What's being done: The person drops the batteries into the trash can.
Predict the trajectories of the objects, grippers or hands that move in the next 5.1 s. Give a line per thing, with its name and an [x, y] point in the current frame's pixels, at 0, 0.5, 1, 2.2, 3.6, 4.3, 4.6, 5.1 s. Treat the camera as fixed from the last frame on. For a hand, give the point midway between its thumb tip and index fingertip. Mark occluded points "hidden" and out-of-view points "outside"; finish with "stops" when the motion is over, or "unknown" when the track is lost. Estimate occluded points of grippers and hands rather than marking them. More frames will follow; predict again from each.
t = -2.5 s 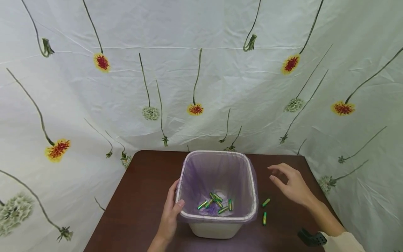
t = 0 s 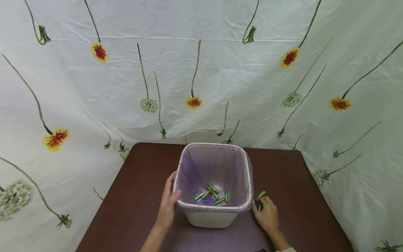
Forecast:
green and gold battery: [257, 200] [257, 199] [264, 195] [273, 183] [263, 156] [237, 149] [228, 148] hidden
right hand: [246, 202] [251, 200] [259, 196] [268, 186] [260, 158] [233, 150] [224, 149] [228, 150]

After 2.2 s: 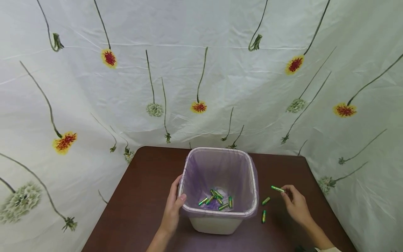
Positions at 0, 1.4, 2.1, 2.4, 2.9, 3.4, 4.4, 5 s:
green and gold battery: [278, 189] [268, 161] [242, 153] [234, 152] hidden hidden hidden hidden
right hand: [273, 192] [265, 163] [239, 155] [230, 153] [234, 154] [242, 157] [265, 168] [269, 174]

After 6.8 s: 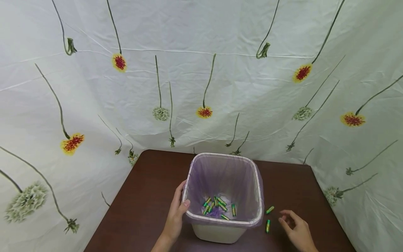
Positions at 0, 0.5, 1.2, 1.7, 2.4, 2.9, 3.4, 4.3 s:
green and gold battery: [268, 225] [268, 225] [270, 224] [275, 225] [279, 220] [281, 212] [282, 202] [279, 177]
right hand: [270, 215] [261, 227] [263, 228] [269, 226] [273, 220] [274, 213] [276, 201] [274, 178]

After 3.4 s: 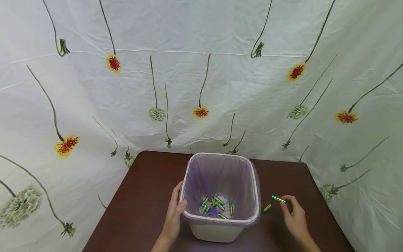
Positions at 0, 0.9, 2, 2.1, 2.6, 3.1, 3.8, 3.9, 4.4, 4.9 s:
green and gold battery: [279, 200] [276, 175] [247, 161] [244, 161] hidden hidden hidden hidden hidden hidden
right hand: [272, 199] [270, 176] [242, 162] [239, 162] [237, 160] [247, 161] [264, 167] [266, 169] [270, 184] [264, 197]

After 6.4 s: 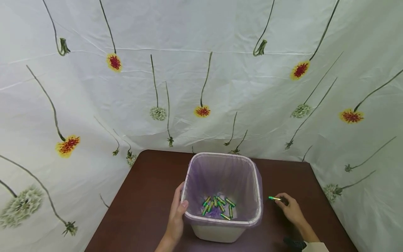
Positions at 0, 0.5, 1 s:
green and gold battery: [275, 198] [279, 180] [273, 163]
right hand: [267, 199] [272, 181] [267, 164]

